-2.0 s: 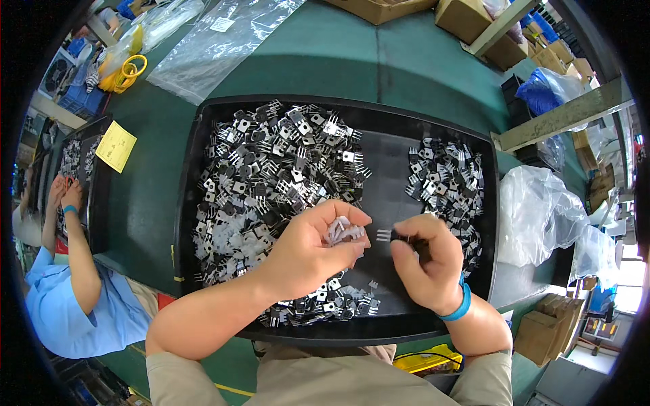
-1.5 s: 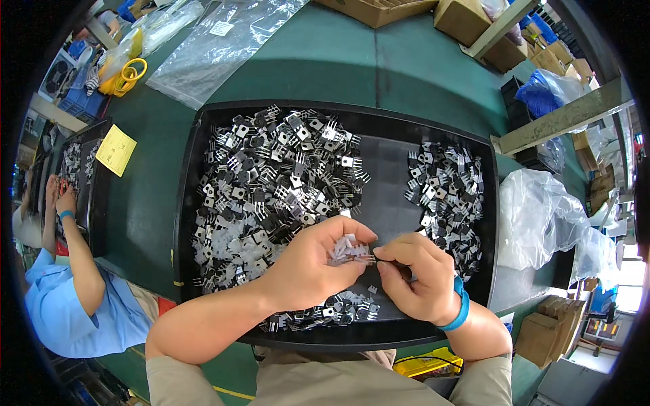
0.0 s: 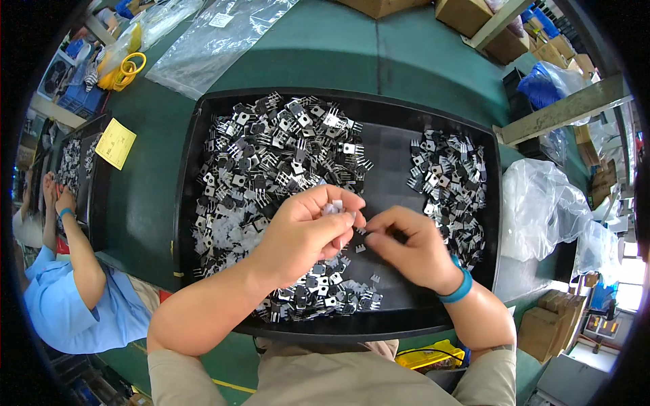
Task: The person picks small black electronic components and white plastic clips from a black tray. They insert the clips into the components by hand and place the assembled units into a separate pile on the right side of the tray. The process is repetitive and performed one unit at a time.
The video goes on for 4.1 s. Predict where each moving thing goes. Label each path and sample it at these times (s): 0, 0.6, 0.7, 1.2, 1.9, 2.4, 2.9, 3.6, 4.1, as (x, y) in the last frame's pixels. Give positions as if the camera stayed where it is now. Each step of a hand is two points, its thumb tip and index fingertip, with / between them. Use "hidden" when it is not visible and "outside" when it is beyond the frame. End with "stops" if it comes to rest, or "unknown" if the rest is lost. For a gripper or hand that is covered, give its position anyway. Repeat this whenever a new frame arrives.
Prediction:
handful of white plastic clips: (332, 209) (332, 226) (333, 223) (346, 219) (351, 224) (352, 227) (350, 231) (349, 227) (349, 232)
black three-pin component: hidden hidden hidden (364, 275) (392, 245) (384, 247) (387, 250) (383, 261) (379, 255)
left hand: (351, 218)/(361, 208) (344, 207)/(359, 202) (343, 213)/(360, 202) (358, 227)/(369, 208) (365, 230)/(371, 219) (364, 242)/(373, 217) (365, 246)/(374, 224) stops
right hand: (375, 242)/(371, 232) (331, 275)/(332, 263) (334, 275)/(333, 264) (368, 278)/(362, 266) (397, 250)/(394, 238) (385, 256)/(384, 245) (393, 253)/(393, 241) (392, 263)/(383, 250) (386, 262)/(383, 251)

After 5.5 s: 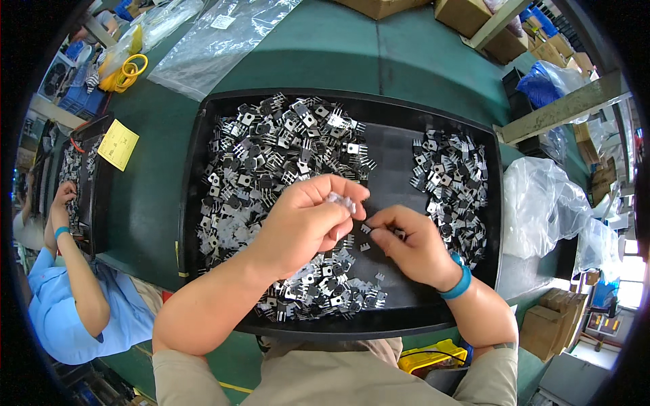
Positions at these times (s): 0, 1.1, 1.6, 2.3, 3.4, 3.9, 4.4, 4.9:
handful of white plastic clips: (340, 203) (350, 221) (347, 236) (347, 242) (343, 237) (341, 235) (331, 202) (331, 203)
black three-pin component: hidden (378, 261) (385, 236) (374, 245) (378, 247) (386, 239) hidden hidden
left hand: (349, 211)/(364, 197) (364, 228)/(372, 213) (369, 248)/(370, 241) (369, 254)/(369, 247) (364, 249)/(364, 248) (370, 241)/(366, 246) (350, 214)/(356, 194) (350, 213)/(357, 198)
right hand: (375, 240)/(375, 230) (384, 266)/(389, 256) (401, 245)/(394, 235) (395, 255)/(385, 242) (388, 248)/(380, 238) (411, 210)/(375, 227) (359, 258)/(351, 247) (361, 265)/(361, 261)

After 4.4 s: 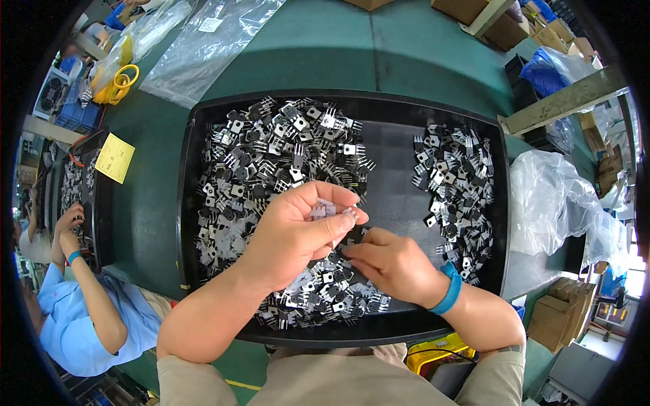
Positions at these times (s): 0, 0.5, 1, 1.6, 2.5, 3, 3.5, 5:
handful of white plastic clips: (325, 211) (326, 212) (331, 217) (338, 235) (335, 237) (337, 240) (338, 241) (351, 244)
left hand: (345, 223)/(351, 201) (345, 222)/(353, 205) (352, 230)/(361, 214) (365, 242)/(370, 237) (363, 250)/(363, 251) (360, 247)/(364, 245) (347, 220)/(368, 210) (367, 245)/(380, 245)
right hand: (360, 264)/(350, 253) (362, 270)/(362, 266) (384, 256)/(385, 242) (391, 261)/(382, 239) (388, 253)/(389, 234) (376, 248)/(376, 242) (380, 311)/(380, 296) (393, 256)/(398, 244)

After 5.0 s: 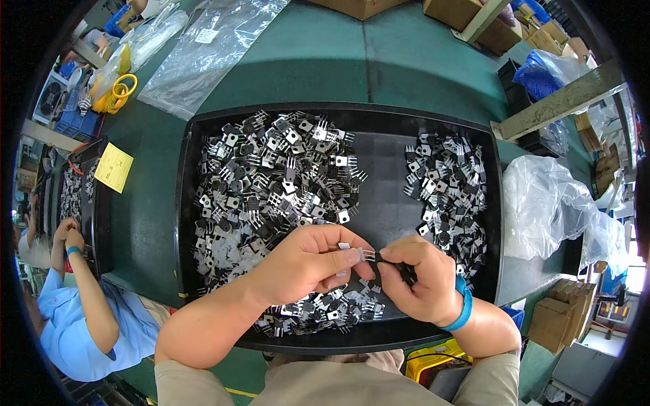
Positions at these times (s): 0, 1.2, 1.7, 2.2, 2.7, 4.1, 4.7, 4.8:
handful of white plastic clips: (343, 254) (333, 253) (339, 239) (331, 255) (345, 240) (346, 252) stops
black three-pin component: hidden hidden hidden hidden (371, 282) (381, 261) stops
left hand: (358, 255)/(371, 255) (358, 264)/(357, 264) (345, 250)/(359, 236) (342, 224)/(362, 235) (350, 244)/(367, 232) (350, 252)/(368, 244) stops
right hand: (384, 266)/(389, 254) (375, 269)/(377, 256) (369, 278)/(372, 268) (380, 305)/(380, 297) (375, 293)/(386, 278) (391, 267)/(386, 257) stops

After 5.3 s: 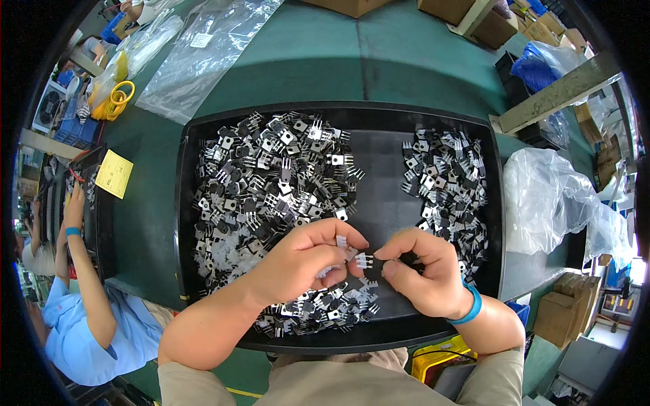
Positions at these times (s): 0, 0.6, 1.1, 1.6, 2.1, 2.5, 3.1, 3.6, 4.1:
black three-pin component: hidden hidden hidden hidden (380, 275) (378, 257) (376, 258) (372, 258) hidden
left hand: (346, 254)/(364, 247) (353, 267)/(354, 269) (344, 255)/(359, 252) (343, 236)/(359, 231) (350, 244)/(356, 238) (351, 244)/(356, 252) (355, 255)/(360, 259) (355, 260)/(355, 263) (343, 250)/(357, 246)
right hand: (388, 266)/(381, 257) (383, 270)/(377, 255) (376, 265)/(376, 256) (370, 319)/(371, 313) (375, 290)/(383, 265) (384, 267)/(390, 251) (379, 270)/(384, 255) (370, 271)/(377, 256) (376, 267)/(377, 256)

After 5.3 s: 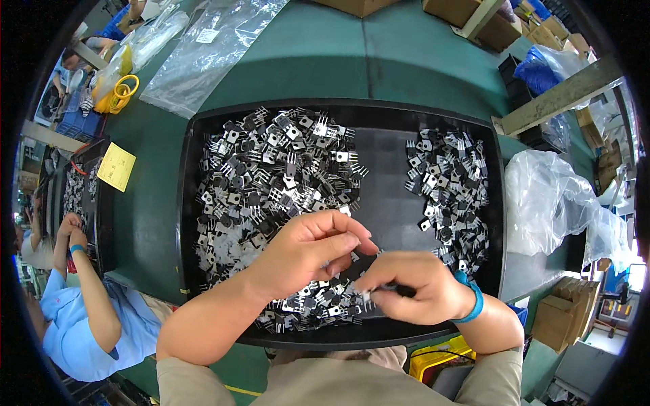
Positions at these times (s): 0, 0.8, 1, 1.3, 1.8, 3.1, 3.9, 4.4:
black three-pin component: (364, 292) (369, 254) (368, 255) (365, 257) (379, 254) (414, 246) hidden hidden
left hand: (351, 239)/(365, 231) (361, 264)/(364, 255) (361, 265)/(365, 254) (360, 266)/(364, 256) (359, 255)/(361, 256) (339, 231)/(350, 235) (338, 224)/(356, 220) (344, 229)/(360, 225)
right hand: (377, 297)/(372, 284) (382, 261)/(376, 252) (383, 264)/(375, 249) (380, 269)/(369, 253) (388, 256)/(386, 243) (427, 254)/(415, 243) (386, 295)/(375, 251) (368, 284)/(363, 277)

